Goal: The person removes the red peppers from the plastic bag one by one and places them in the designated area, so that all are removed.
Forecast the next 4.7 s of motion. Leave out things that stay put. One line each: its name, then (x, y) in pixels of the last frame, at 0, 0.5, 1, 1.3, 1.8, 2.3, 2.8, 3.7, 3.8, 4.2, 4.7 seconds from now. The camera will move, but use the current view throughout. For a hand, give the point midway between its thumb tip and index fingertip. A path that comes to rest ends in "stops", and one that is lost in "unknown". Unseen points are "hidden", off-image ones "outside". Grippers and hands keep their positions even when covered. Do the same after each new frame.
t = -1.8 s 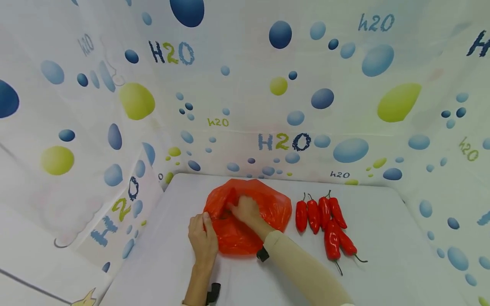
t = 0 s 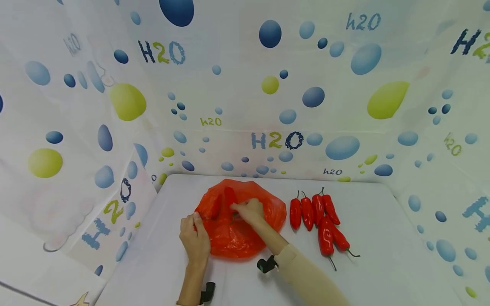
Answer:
red pepper: (230, 200) (242, 203) (252, 205) (261, 209) (275, 212) (293, 218) (306, 225) (317, 239) stops
right hand: (228, 207) (239, 212) (249, 215) (257, 217) (272, 221) (288, 226) (299, 234) (313, 249) stops

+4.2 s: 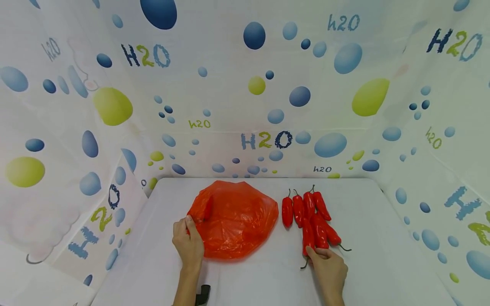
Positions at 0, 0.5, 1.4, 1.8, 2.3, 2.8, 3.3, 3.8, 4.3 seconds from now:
right hand: (306, 249) (307, 247) (305, 242) (288, 231) (256, 229) (240, 222) (227, 219) (216, 219) (203, 217)

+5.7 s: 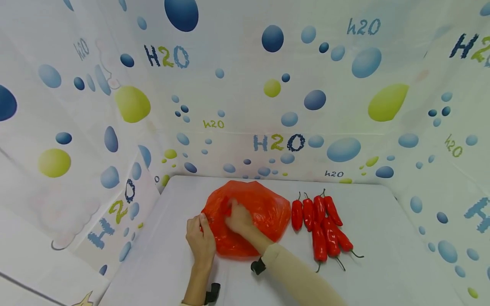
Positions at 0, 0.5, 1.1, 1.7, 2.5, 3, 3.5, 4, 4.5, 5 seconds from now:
red pepper: (225, 208) (231, 206) (236, 206) (244, 210) (262, 214) (275, 220) (292, 225) (301, 224) (303, 229) (305, 230)
right hand: (223, 210) (226, 211) (231, 211) (239, 215) (258, 221) (270, 225) (286, 231) (295, 231) (297, 236) (297, 236)

